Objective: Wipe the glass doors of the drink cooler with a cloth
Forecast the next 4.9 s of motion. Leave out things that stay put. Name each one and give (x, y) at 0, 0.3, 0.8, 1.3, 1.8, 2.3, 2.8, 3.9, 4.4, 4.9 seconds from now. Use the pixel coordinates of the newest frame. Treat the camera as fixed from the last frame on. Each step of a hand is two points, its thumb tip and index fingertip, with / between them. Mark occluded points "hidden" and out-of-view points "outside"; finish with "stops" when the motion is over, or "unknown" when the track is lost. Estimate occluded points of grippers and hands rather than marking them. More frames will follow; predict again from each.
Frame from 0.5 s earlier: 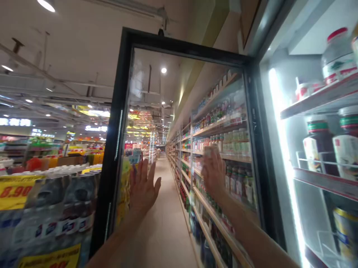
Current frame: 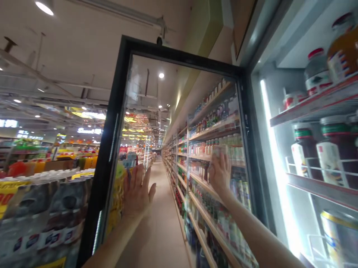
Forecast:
small whitish cloth: (219, 152) (238, 150) (241, 141) (231, 130) (193, 115) (193, 115) (202, 127) (221, 144) (216, 141) (219, 143)
left hand: (152, 184)/(149, 169) (155, 165)/(151, 150) (158, 158)/(155, 143) (156, 152)/(153, 139) (152, 144)/(150, 130) (150, 146)/(149, 134) (150, 146)/(149, 135) (165, 159)/(162, 146) stops
right hand: (212, 167)/(211, 156) (224, 160)/(225, 149) (229, 148)/(230, 140) (219, 138)/(218, 130) (189, 129)/(186, 119) (187, 129)/(186, 119) (200, 143)/(199, 133) (220, 158)/(217, 148) (205, 156)/(205, 145) (204, 157)/(206, 145)

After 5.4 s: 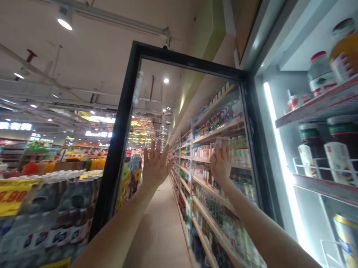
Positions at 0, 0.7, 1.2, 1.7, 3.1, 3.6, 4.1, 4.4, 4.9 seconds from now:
small whitish cloth: (222, 144) (185, 151) (191, 148) (195, 153) (179, 165) (200, 146) (198, 140) (205, 179) (195, 165)
left hand: (171, 158)/(169, 145) (171, 158)/(171, 146) (199, 160)/(193, 146) (193, 158)/(196, 146) (177, 177)/(183, 164) (204, 159)/(205, 147) (204, 156)/(207, 145) (207, 188)/(213, 178) (203, 189)/(207, 176)
right hand: (211, 157)/(211, 146) (182, 170)/(178, 157) (203, 166)/(205, 153) (202, 167)/(205, 153) (208, 171)/(207, 158) (226, 167)/(227, 153) stops

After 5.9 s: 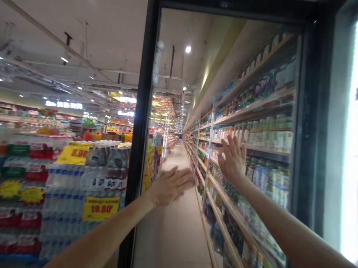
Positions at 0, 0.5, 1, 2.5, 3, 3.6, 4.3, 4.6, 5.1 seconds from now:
small whitish cloth: (188, 179) (185, 151) (180, 133) (195, 124) (191, 121) (200, 134) (192, 140) (167, 108) (187, 118)
left hand: (182, 183)/(191, 172) (184, 166)/(190, 154) (186, 154)/(191, 141) (196, 140)/(200, 127) (199, 138)/(202, 125) (196, 140)/(202, 128) (191, 150)/(196, 136) (180, 124)/(177, 109) (192, 130)/(191, 114)

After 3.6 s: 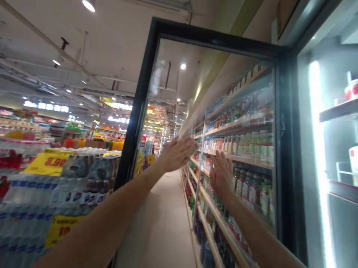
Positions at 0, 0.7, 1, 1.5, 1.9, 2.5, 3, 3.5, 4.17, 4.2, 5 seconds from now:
small whitish cloth: (191, 145) (184, 151) (160, 119) (179, 130) (169, 128) (164, 157) (168, 162) (186, 200) (182, 149) (184, 148) (224, 148)
left hand: (187, 151)/(194, 139) (182, 161)/(188, 148) (173, 135)/(170, 120) (183, 141)/(184, 126) (177, 141)/(174, 125) (169, 178)/(174, 163) (172, 186)/(177, 170) (178, 210)/(188, 199) (186, 163)/(186, 147) (186, 159)/(185, 144) (173, 163)/(172, 148)
right hand: (212, 166)/(210, 155) (212, 167)/(210, 155) (212, 167)/(211, 155) (212, 167)/(211, 154) (212, 167)/(211, 154) (212, 167)/(211, 154) (211, 167)/(211, 155) (212, 167)/(210, 154) (208, 171)/(206, 156) (205, 172)/(203, 157) (215, 165)/(217, 153)

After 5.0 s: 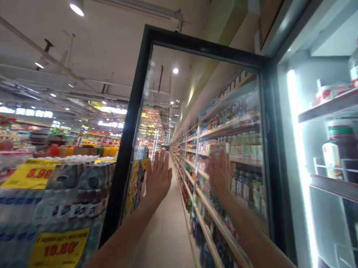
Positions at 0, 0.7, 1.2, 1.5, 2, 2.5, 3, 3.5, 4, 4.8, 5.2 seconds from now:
small whitish cloth: (217, 151) (220, 166) (236, 160) (260, 146) (258, 132) (231, 116) (248, 121) (225, 126) (204, 129) (248, 156) (237, 173)
left hand: (168, 168)/(167, 153) (179, 176)/(176, 161) (178, 175)/(179, 161) (177, 175)/(180, 161) (174, 142)/(171, 129) (175, 134)/(171, 120) (175, 134)/(170, 121) (176, 134)/(171, 121) (174, 135)/(170, 122) (189, 168)/(189, 153) (195, 182)/(194, 165)
right hand: (210, 167)/(211, 155) (217, 179)/(217, 167) (226, 171)/(228, 158) (246, 151)/(251, 143) (243, 136)/(247, 129) (220, 128)/(220, 119) (230, 127)/(232, 119) (210, 137)/(211, 126) (205, 145)/(203, 134) (238, 170)/(240, 159) (225, 190)/(226, 176)

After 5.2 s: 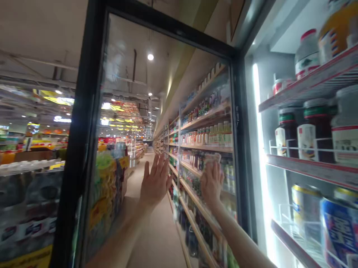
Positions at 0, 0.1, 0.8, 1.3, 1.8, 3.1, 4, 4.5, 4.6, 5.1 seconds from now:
small whitish cloth: (212, 161) (181, 173) (228, 195) (230, 201) (189, 203) (190, 187) (232, 182) (234, 180) (209, 183) (203, 182)
left hand: (171, 175)/(170, 158) (168, 183)/(168, 166) (159, 199)/(161, 183) (160, 206)/(160, 189) (146, 233)/(145, 212) (161, 216)/(161, 198) (162, 217)/(161, 198) (162, 215)/(161, 198) (161, 214)/(161, 198) (162, 204)/(156, 186)
right hand: (202, 177)/(203, 165) (190, 187)/(186, 175) (212, 207)/(216, 192) (217, 214)/(221, 199) (188, 227)/(184, 213) (191, 198)/(188, 185) (217, 197)/(220, 183) (221, 192)/(225, 178) (209, 200)/(206, 187) (204, 195)/(201, 182)

